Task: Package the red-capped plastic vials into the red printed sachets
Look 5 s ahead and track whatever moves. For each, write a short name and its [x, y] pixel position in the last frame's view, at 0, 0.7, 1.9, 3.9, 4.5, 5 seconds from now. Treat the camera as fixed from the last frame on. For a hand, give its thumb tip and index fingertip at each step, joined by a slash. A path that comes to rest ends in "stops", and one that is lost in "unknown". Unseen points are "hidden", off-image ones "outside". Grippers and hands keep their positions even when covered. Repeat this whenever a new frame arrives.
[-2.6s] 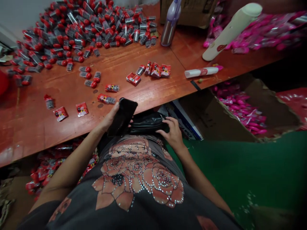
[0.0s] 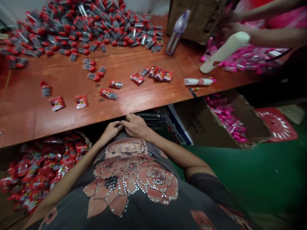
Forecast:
black leather handbag: [144, 119] [155, 117] outside hidden hidden hidden
left hand: [125, 125]/[124, 127] [134, 125]/[134, 112] outside [99, 113]/[97, 116] [110, 95]/[101, 96] [112, 95]/[103, 92]
right hand: [125, 126]/[123, 124] [134, 121]/[135, 121] [159, 132]/[149, 123] unknown

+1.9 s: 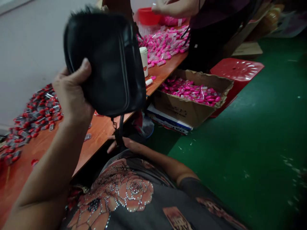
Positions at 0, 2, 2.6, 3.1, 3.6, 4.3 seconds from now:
vial in red printed sachet: [84, 139] [84, 139] [86, 139] [87, 138] [78, 143] [73, 140]
left hand: [93, 65]/[88, 60] [76, 161]/[77, 165] [85, 140]/[80, 145] [86, 139]/[79, 141] [72, 147]/[74, 147] [68, 141]/[66, 139]

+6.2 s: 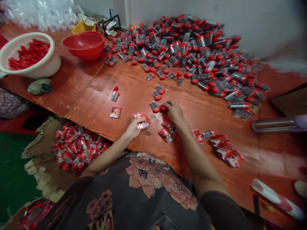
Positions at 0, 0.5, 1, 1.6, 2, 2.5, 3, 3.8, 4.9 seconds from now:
stack of red printed sachets: [141, 120] [144, 117] [150, 122] [149, 120] [149, 117] [151, 117] [152, 116] [151, 115] [148, 122]
red-capped plastic vial: [164, 107] [164, 122] [170, 122] [167, 126] [163, 125] [166, 128] [166, 126] [164, 126] [160, 126]
left hand: [147, 119]/[146, 117] [152, 116]/[148, 116] [158, 123]/[156, 121] [157, 117]/[155, 115] [159, 118]/[157, 117] [164, 125]/[159, 119] [164, 127]/[159, 120] [164, 123]/[159, 119] [156, 123]/[153, 120]
right hand: [164, 108]/[161, 106] [162, 124]/[164, 121] [162, 123]/[167, 118] [166, 128]/[166, 124] [162, 129]/[164, 123] [163, 131]/[165, 122] [164, 130]/[167, 122] [164, 132]/[165, 120] [158, 130]/[158, 123]

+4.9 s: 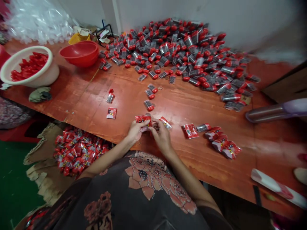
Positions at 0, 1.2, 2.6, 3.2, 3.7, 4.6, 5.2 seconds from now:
stack of red printed sachets: [142, 120] [134, 114] [142, 113] [142, 112] [146, 117] [132, 112] [129, 111]
red-capped plastic vial: [149, 105] [147, 117] [155, 121] [157, 122] [158, 122] hidden hidden
red-capped plastic vial: [150, 94] [150, 94] [150, 94] [150, 94] [150, 94] [150, 94] [145, 107]
left hand: [149, 121]/[147, 118] [139, 107]/[137, 107] [153, 121]/[149, 110] [156, 119]/[151, 116] [156, 122]/[153, 119] [137, 108]/[135, 107] [133, 104]/[130, 105]
right hand: [151, 127]/[152, 120] [147, 121]/[146, 115] [152, 124]/[153, 120] [153, 126]/[156, 114] [155, 126]/[155, 118] [147, 107]/[142, 103] [147, 108]/[145, 107]

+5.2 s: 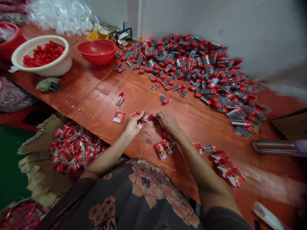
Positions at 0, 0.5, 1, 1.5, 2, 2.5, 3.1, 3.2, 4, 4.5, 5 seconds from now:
stack of red printed sachets: [139, 118] [143, 118] [151, 119] [156, 125] [158, 130] [153, 127] [143, 114] [142, 115] [154, 125] [152, 126] [152, 123]
red-capped plastic vial: [154, 116] [160, 125] [164, 130] [169, 135] [170, 136] [169, 134] hidden hidden hidden hidden hidden
red-capped plastic vial: [164, 100] [164, 100] [164, 100] [164, 100] [164, 100] [164, 100] [164, 99] [164, 104] [173, 125] [181, 132] [167, 135]
left hand: [145, 112]/[142, 113] [152, 115]/[148, 115] [164, 128]/[159, 117] [169, 132]/[165, 129] [168, 137]/[164, 133] [158, 126]/[156, 124] [148, 112]/[145, 112] [147, 111]/[145, 112] [161, 124]/[159, 123] [161, 121]/[157, 125] [160, 118]/[155, 122]
right hand: [157, 118]/[155, 116] [159, 130]/[158, 121] [163, 134]/[161, 126] [164, 136]/[167, 126] [167, 138]/[167, 139] [166, 136]/[168, 130] [165, 102]/[160, 98] [164, 105]/[160, 103] [165, 127]/[170, 124] [172, 132]/[176, 131] [164, 137]/[166, 131]

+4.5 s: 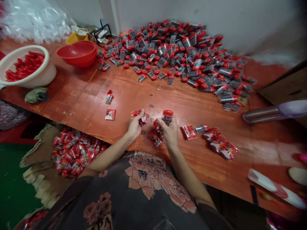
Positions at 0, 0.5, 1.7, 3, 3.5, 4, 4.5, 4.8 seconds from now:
stack of red printed sachets: [140, 116] [139, 114] [144, 113] [147, 115] [148, 121] [141, 116] [126, 105] [124, 108]
red-capped plastic vial: [167, 117] [154, 122] [159, 122] [161, 123] [161, 122] [151, 115] hidden hidden
red-capped plastic vial: [152, 75] [152, 75] [152, 75] [152, 75] [152, 75] [152, 75] [139, 79] [143, 89]
left hand: [146, 110]/[144, 115] [145, 107]/[142, 112] [155, 118]/[151, 114] [157, 122]/[152, 114] [155, 122]/[152, 119] [147, 113]/[144, 114] [129, 100]/[128, 102] [126, 100]/[126, 103]
right hand: [158, 119]/[163, 117] [151, 124]/[154, 118] [156, 125]/[157, 118] [157, 125]/[158, 120] [160, 127]/[159, 123] [149, 117]/[146, 113] [136, 83]/[137, 79] [143, 91]/[141, 91]

